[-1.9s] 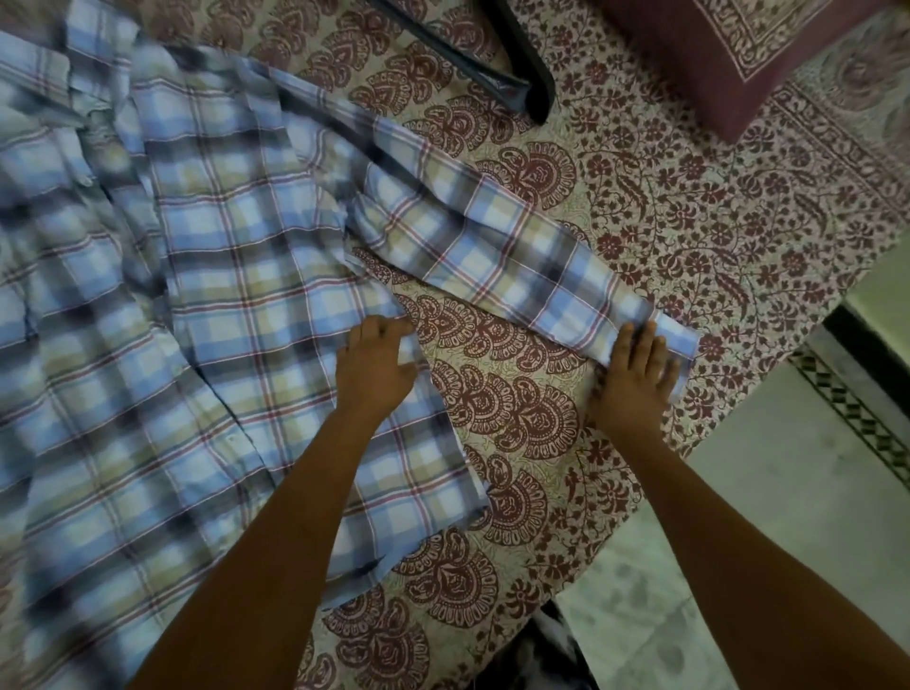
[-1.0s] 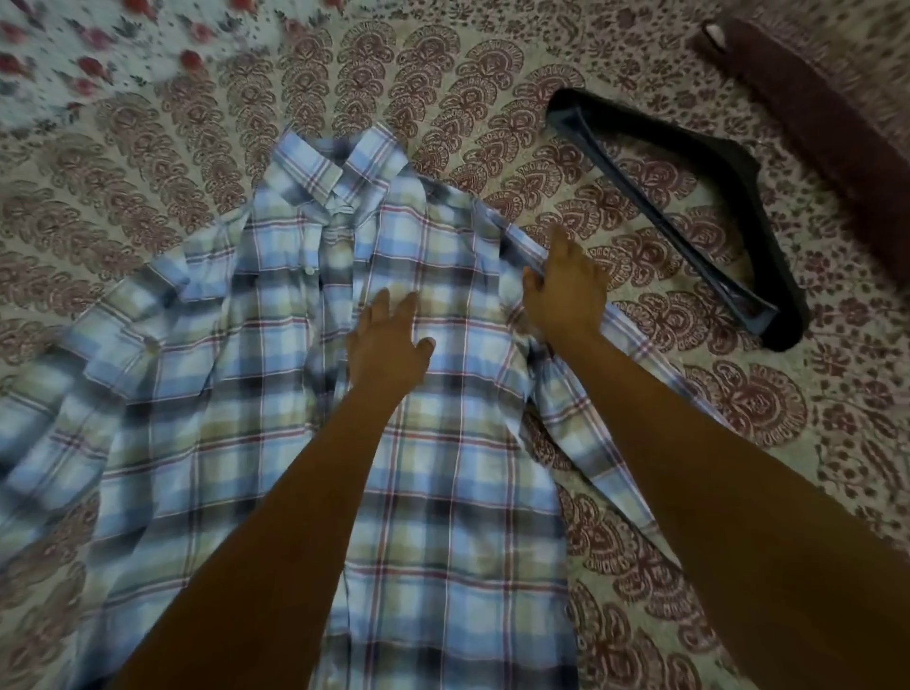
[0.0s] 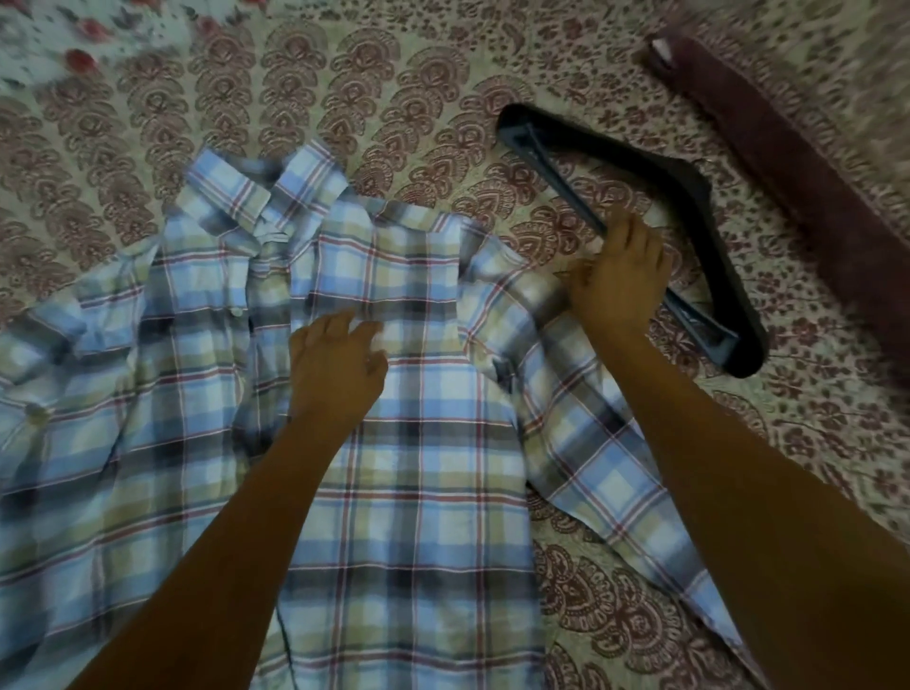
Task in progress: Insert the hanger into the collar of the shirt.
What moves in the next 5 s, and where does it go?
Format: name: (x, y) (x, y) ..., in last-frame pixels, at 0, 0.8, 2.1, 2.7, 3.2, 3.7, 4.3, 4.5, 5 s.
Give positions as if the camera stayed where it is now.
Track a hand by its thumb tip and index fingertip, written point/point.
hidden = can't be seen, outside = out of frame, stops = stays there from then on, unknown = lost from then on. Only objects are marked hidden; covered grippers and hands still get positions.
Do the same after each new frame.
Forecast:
blue plaid shirt: (299, 498) (321, 527) (258, 468) (253, 439) (281, 410) (293, 413) (299, 422) (300, 423) (298, 414)
black clothes hanger: (661, 199) (465, 203) (105, 255) (136, 271) (304, 215) (331, 205) (348, 162) stops
left hand: (375, 351)/(373, 323) (394, 272)/(379, 245) outside (26, 273)/(21, 305) (263, 192)/(254, 212) (208, 191)/(208, 181) (237, 287)/(194, 283) (143, 278)/(164, 285) (82, 237)/(83, 229)
right hand: (586, 264)/(621, 217) (530, 356)/(499, 332) (288, 304)/(306, 282) (330, 201)/(340, 225) (262, 210)/(281, 209) (339, 174)/(358, 135) (357, 147)/(377, 142) (358, 148)/(384, 132) (353, 151)/(369, 129)

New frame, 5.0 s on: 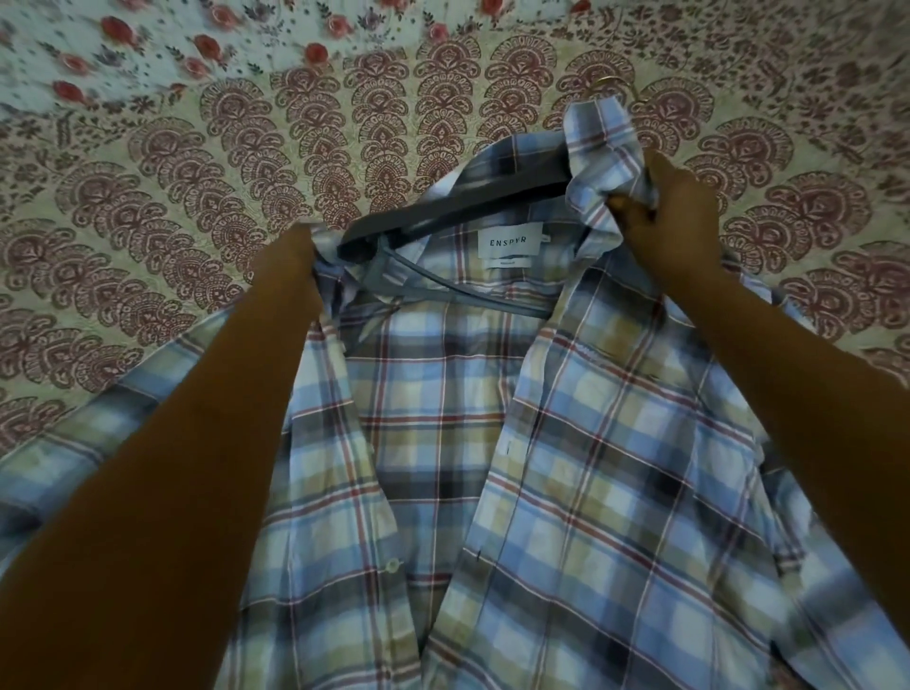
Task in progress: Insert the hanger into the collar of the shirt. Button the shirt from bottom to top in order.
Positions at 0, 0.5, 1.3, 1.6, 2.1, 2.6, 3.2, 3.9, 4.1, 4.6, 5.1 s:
blue plaid shirt: (491, 469) (485, 462) (483, 455) (487, 461) (497, 552) (460, 580) (452, 625) outside outside outside outside
black clothes hanger: (526, 185) (516, 225) hidden hidden hidden hidden hidden hidden hidden hidden hidden
left hand: (313, 231)/(312, 223) (336, 198)/(345, 198) (460, 223)/(470, 231) (471, 334)/(451, 341) (450, 342)/(451, 332) (417, 687)/(397, 647) outside outside outside outside outside
right hand: (615, 187)/(633, 164) (608, 212)/(631, 171) (537, 216)/(572, 181) (498, 362)/(525, 350) (451, 453)/(453, 401) outside outside outside outside outside outside

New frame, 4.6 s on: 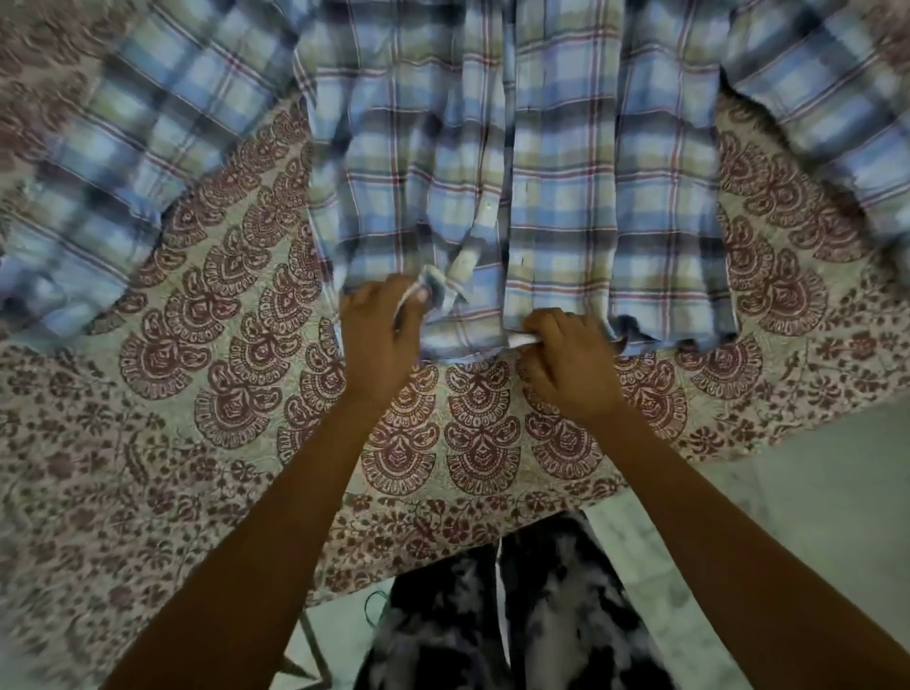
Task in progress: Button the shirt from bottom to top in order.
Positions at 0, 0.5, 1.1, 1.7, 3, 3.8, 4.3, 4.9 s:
blue plaid shirt: (512, 149) (512, 192) (517, 196) (513, 219) (529, 208) (530, 224) (530, 231) (528, 233)
left hand: (419, 291)/(420, 292) (442, 373)/(449, 364) (452, 338)/(462, 345) (476, 288)/(465, 274) (522, 263)/(525, 260) (514, 276)/(516, 277) (515, 273)/(516, 269) (503, 275)/(506, 267)
right hand: (529, 345)/(530, 328) (530, 383)/(534, 368) (526, 367)/(534, 362) (512, 371)/(524, 335) (541, 288)/(548, 282) (554, 281)/(560, 286) (583, 256)/(555, 277) (640, 273)/(637, 269)

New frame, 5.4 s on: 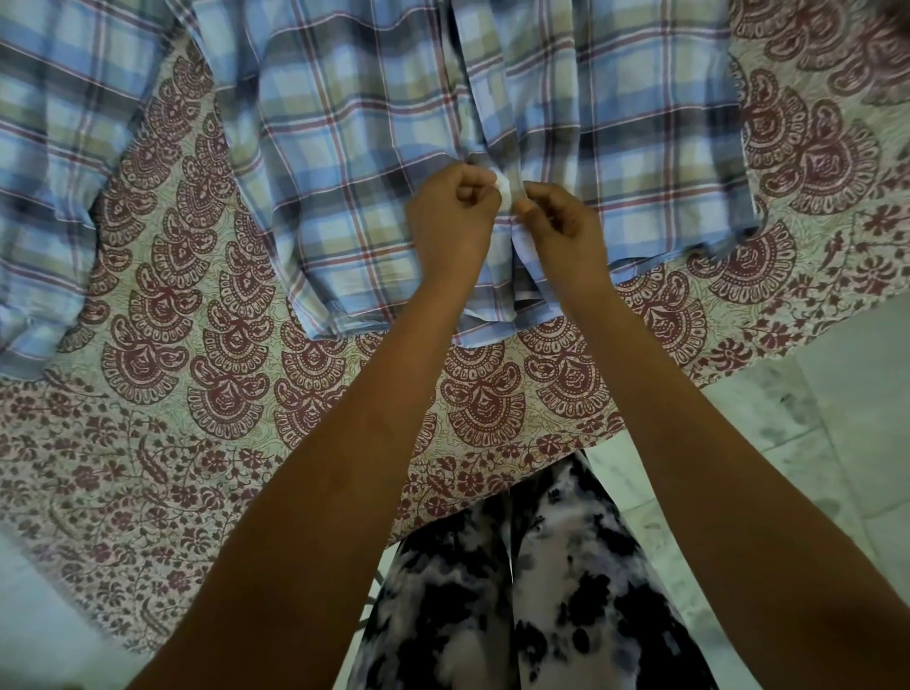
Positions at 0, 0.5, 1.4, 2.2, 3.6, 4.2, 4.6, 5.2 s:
blue plaid shirt: (483, 142) (477, 140) (478, 132) (477, 139) (473, 123) (478, 132) stops
left hand: (486, 194)/(489, 186) (464, 199)/(469, 196) (487, 193)/(496, 189) (472, 194)/(482, 189) (486, 148)/(486, 160) (481, 162)/(493, 167) (482, 186)/(468, 172) (473, 183)/(454, 172)
right hand: (524, 207)/(518, 193) (517, 207)/(507, 199) (507, 199)/(505, 198) (499, 197)/(491, 194) (492, 175)/(502, 173) (501, 176)/(500, 172) (499, 181)/(491, 180) (508, 182)/(493, 181)

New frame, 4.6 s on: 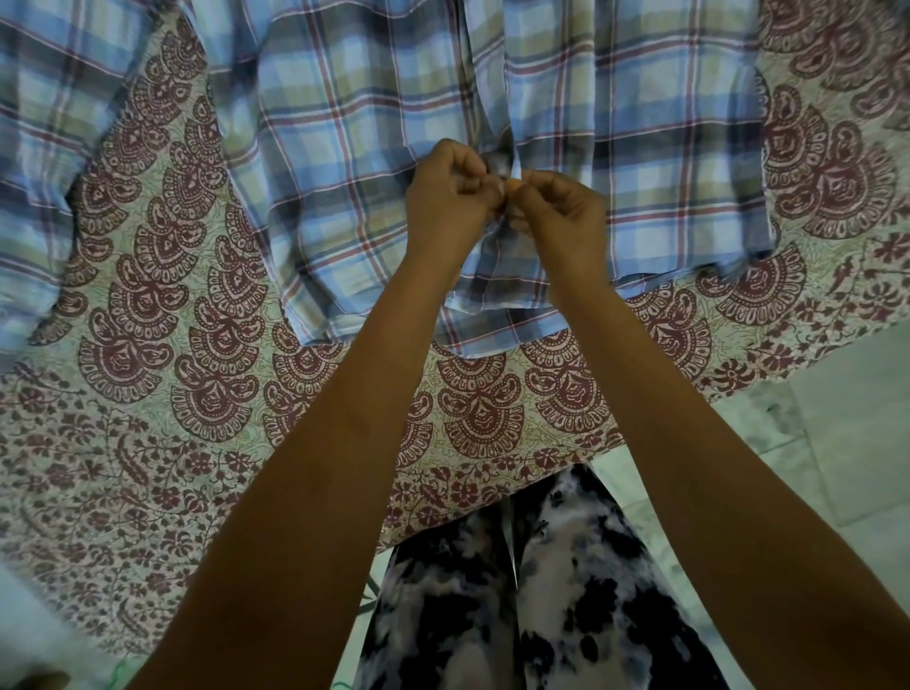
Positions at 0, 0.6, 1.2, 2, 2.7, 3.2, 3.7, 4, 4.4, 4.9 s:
blue plaid shirt: (498, 142) (492, 144) (487, 149) (484, 145) (484, 142) (491, 135) (480, 82) (473, 71) (477, 67) (489, 67)
left hand: (492, 193)/(479, 179) (483, 189)/(465, 178) (473, 196)/(455, 188) (464, 182)/(464, 192) (427, 189)/(427, 185) (465, 209)/(458, 186) (428, 192)/(430, 171) (398, 116)/(416, 100) (453, 119)/(456, 101) (458, 116)/(464, 101)
right hand: (510, 190)/(503, 188) (520, 190)/(505, 190) (504, 188)/(488, 189) (481, 192)/(483, 195) (512, 179)/(499, 179) (466, 201)/(476, 193) (497, 153)/(517, 145) (430, 145)/(435, 73) (513, 124)/(529, 120) (531, 108)/(531, 108)

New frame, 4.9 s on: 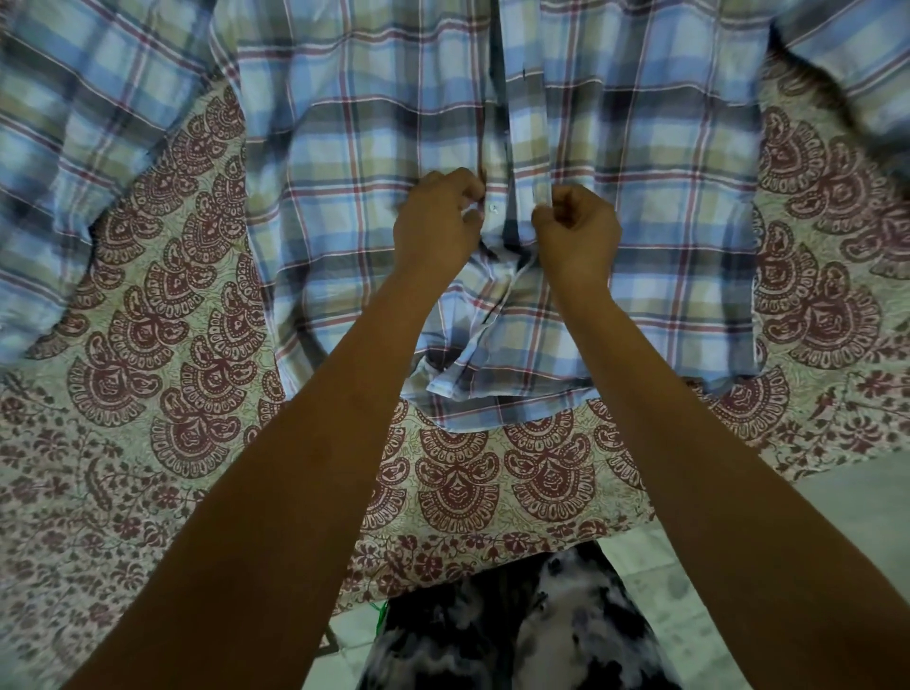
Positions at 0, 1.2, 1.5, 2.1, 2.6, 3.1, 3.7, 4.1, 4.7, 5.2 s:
blue plaid shirt: (505, 171) (506, 157) (508, 155) (506, 157) (502, 161) (500, 164) (504, 154) (506, 158) (498, 151) (500, 128)
left hand: (471, 207)/(479, 193) (493, 170)/(496, 168) (494, 167)/(504, 166) (500, 166)/(507, 169) (498, 172)/(505, 170) (498, 166)/(505, 172) (490, 169)/(497, 177) (486, 167)/(478, 173) (473, 172)/(481, 161) (445, 91)/(460, 76)
right hand: (540, 210)/(539, 214) (519, 195)/(518, 181) (519, 198)/(515, 177) (533, 173)/(525, 157) (515, 171)/(520, 141) (512, 176)/(513, 160) (522, 175)/(507, 182) (505, 183)/(503, 183) (517, 133)/(513, 136) (530, 81)/(531, 91)

